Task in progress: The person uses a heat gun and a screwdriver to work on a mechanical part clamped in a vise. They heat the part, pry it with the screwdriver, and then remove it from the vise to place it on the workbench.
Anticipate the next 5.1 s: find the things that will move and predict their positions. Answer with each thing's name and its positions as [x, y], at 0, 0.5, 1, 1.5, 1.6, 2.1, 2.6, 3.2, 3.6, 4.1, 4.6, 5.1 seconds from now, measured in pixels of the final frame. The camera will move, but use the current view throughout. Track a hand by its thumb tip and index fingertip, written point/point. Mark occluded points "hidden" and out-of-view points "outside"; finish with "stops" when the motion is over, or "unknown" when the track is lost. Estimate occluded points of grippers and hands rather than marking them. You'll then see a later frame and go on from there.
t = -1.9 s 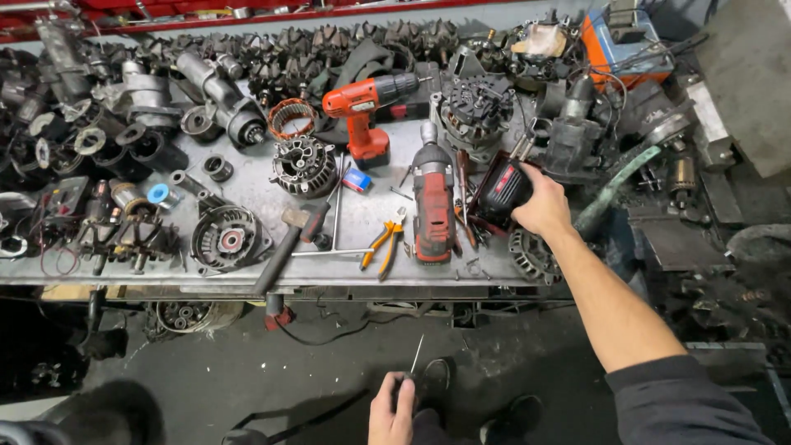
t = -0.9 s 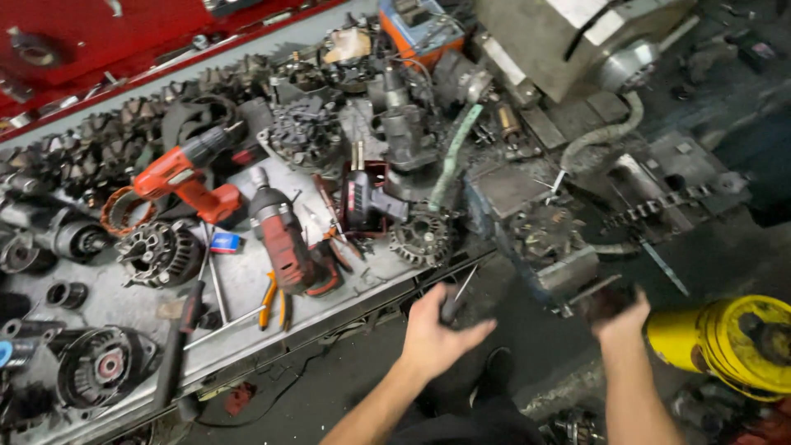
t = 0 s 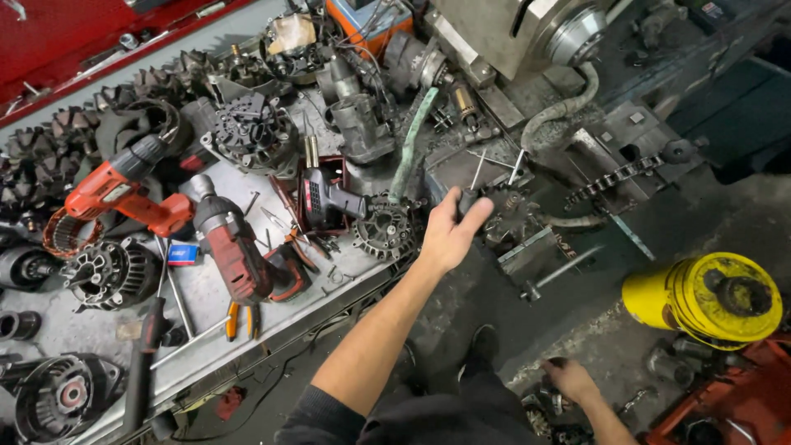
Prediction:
black-handled screwdriver: [470, 195] [481, 197] [485, 198] [485, 200] [486, 201] [485, 203] [463, 197] [493, 241] [503, 221] [494, 229] [476, 216] [470, 215]
dark metal alternator rotor: [509, 218] [509, 218] [516, 214] [517, 216] [519, 216] [518, 227] [514, 232] [522, 220] [534, 225] [534, 225] [525, 224] [517, 227]
steel vise handle: [562, 271] [583, 276] [559, 282] [535, 306] stops
left hand: [485, 200]/[471, 205] [519, 235]/[480, 206] [519, 248]/[480, 198] [522, 249]/[483, 197] [522, 247]/[485, 190] [497, 248]/[491, 203] [482, 233]/[484, 202] [517, 252]/[495, 232] [530, 259]/[507, 212] [527, 251]/[498, 228] [504, 251]/[501, 189] [497, 253]/[499, 203]
right hand: [544, 361]/[548, 368] [550, 295]/[525, 301] [598, 283]/[582, 281] [700, 300]/[683, 299] [652, 255]/[648, 240] [508, 271]/[526, 208] [493, 263]/[563, 208] [510, 243]/[535, 228] [502, 248]/[548, 225] [516, 245]/[564, 220] [519, 254]/[586, 200] [507, 260]/[547, 212]

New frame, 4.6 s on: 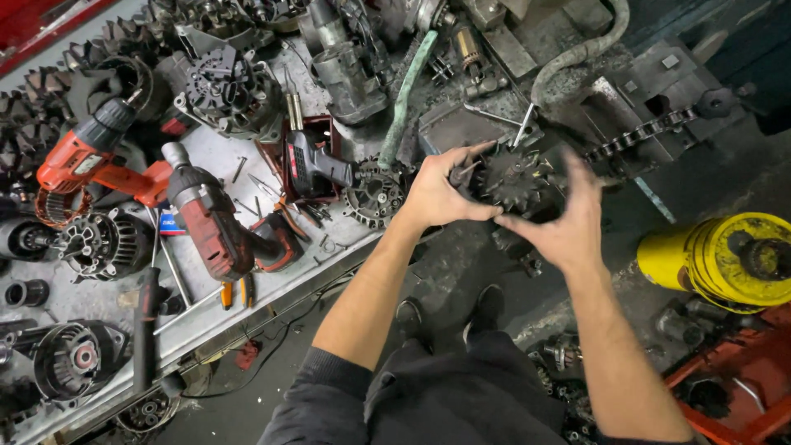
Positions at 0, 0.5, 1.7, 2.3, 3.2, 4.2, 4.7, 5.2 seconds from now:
black soldering gun with red label: [305, 161] [305, 161] [305, 161] [305, 161] [305, 161] [234, 128] [474, 276] [545, 300]
black-handled screwdriver: [462, 174] [456, 173] [453, 164] [444, 173] [412, 251] [295, 366] [352, 289] [429, 226]
dark metal alternator rotor: [515, 180] [507, 184] [500, 173] [495, 175] [505, 181] stops
steel vise handle: [529, 266] [529, 266] [491, 273] [505, 271] [554, 265] [523, 256] stops
left hand: [493, 211]/[490, 142] [486, 214]/[488, 158] [487, 204]/[486, 140] [479, 207]/[477, 142] [439, 259]/[430, 247] [322, 346]/[300, 365] [366, 304]/[351, 279] [434, 236]/[432, 219]
right hand: [510, 213]/[584, 150] [496, 220]/[539, 166] [512, 284]/[513, 281] [490, 301]/[489, 283] [545, 271]/[561, 241] [318, 133]/[309, 109] [464, 318]/[479, 260] unknown

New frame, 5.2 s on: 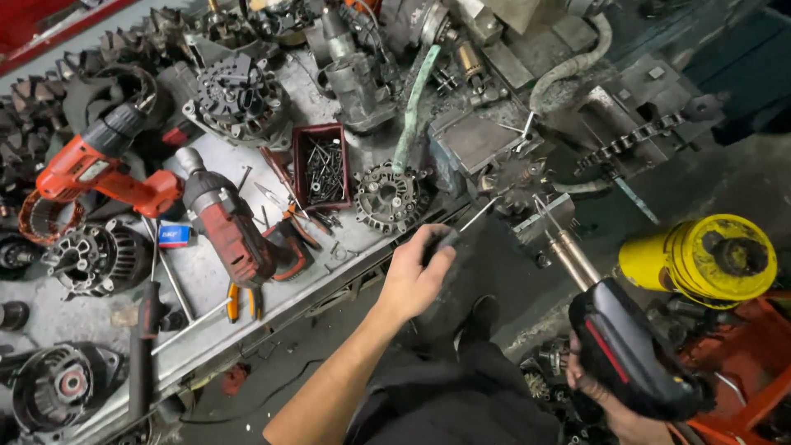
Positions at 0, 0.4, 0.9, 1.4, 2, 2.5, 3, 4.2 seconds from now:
black soldering gun with red label: [574, 317] [634, 341] [628, 341] [650, 329] [684, 318] [644, 326] [636, 328] [660, 330]
black-handled screwdriver: [445, 241] [450, 237] [460, 234] [462, 229] [459, 220] [452, 223] [469, 218] [487, 211]
left hand: [451, 251]/[447, 234] [456, 247]/[454, 228] [468, 248]/[462, 221] [471, 244]/[463, 218] [468, 233]/[461, 208] [460, 233]/[456, 211] [480, 228]/[474, 209] [493, 222]/[495, 206]

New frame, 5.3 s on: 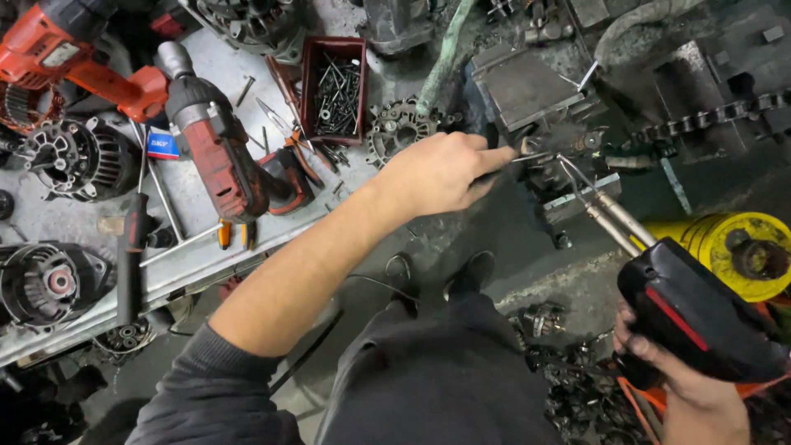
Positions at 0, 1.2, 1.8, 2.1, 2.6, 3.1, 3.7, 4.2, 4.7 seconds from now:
black soldering gun with red label: [698, 309] [634, 306] [627, 298] [627, 297] [658, 300] [637, 313] [629, 316] [626, 309] [616, 296]
black-handled screwdriver: [497, 169] [496, 135] [488, 146] [479, 155] [465, 170] [451, 186] [479, 155] hidden hidden
left hand: [488, 183]/[509, 149] [476, 164]/[498, 152] [478, 171]/[488, 156] [507, 202]/[504, 197] [493, 140]/[495, 124] [456, 213]/[454, 165] [459, 190]/[491, 160] [473, 182]/[473, 177] [488, 181]/[497, 165]
right hand: [624, 341]/[626, 303] [586, 334]/[605, 279] [578, 324]/[591, 278] [579, 326]/[593, 275] [598, 331]/[620, 270] [577, 340]/[596, 280] [567, 344]/[585, 291] [569, 340]/[589, 279] [566, 339]/[576, 271]

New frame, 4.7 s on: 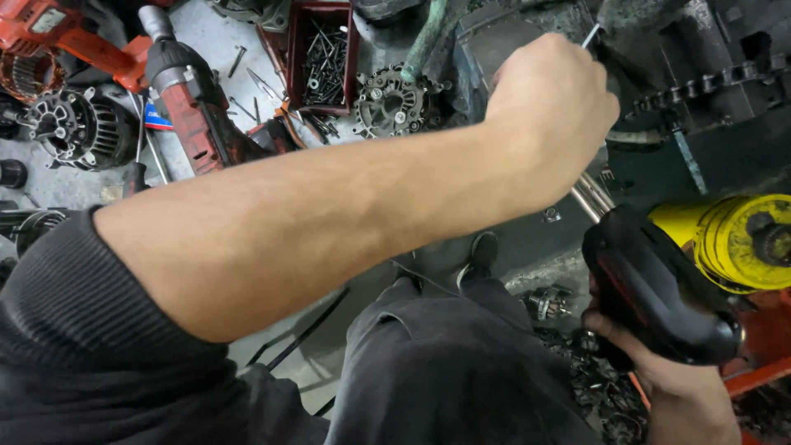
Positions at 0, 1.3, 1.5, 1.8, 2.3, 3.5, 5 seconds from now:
black soldering gun with red label: [656, 284] [681, 297] [670, 299] [674, 299] [681, 331] [708, 342] [682, 342]
black-handled screwdriver: hidden [514, 136] [512, 150] [525, 153] [462, 160] [464, 168] [469, 176]
left hand: [544, 140]/[556, 122] [519, 147]/[500, 143] [515, 165]/[503, 137] [528, 173]/[511, 139] [473, 169]/[465, 137] [475, 177]/[473, 143] [481, 187]/[481, 155]
right hand: [591, 322]/[615, 253] [602, 322]/[630, 250] [596, 321]/[634, 249] [595, 322]/[623, 263] [602, 344]/[625, 298] [737, 412]/[759, 359] [587, 439]/[606, 400]

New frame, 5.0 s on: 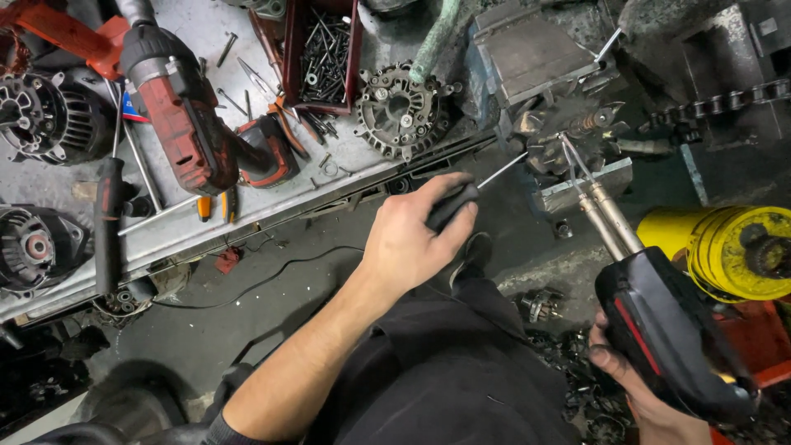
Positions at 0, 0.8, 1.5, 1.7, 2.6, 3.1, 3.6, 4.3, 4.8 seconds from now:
black soldering gun with red label: [671, 331] [651, 329] [688, 307] [697, 309] [789, 389] [752, 372] [772, 371] [689, 357] [709, 344]
black-handled screwdriver: [457, 200] [452, 203] [449, 194] [446, 196] [441, 211] [440, 216] [428, 213] [371, 237] [413, 221]
left hand: [471, 212]/[467, 177] [466, 213]/[462, 178] [464, 204]/[457, 169] [461, 206]/[455, 173] [458, 220]/[454, 194] [454, 225]/[449, 200] [442, 220]/[439, 195] [384, 243]/[368, 220] [428, 233]/[424, 199]
right hand: [593, 434]/[606, 394] [584, 343]/[595, 304] [624, 352]/[623, 285] [636, 354]/[630, 287] [715, 368]/[746, 357] [684, 361]/[748, 348] [689, 368]/[710, 350] [621, 386]/[609, 327] [630, 387]/[627, 323]

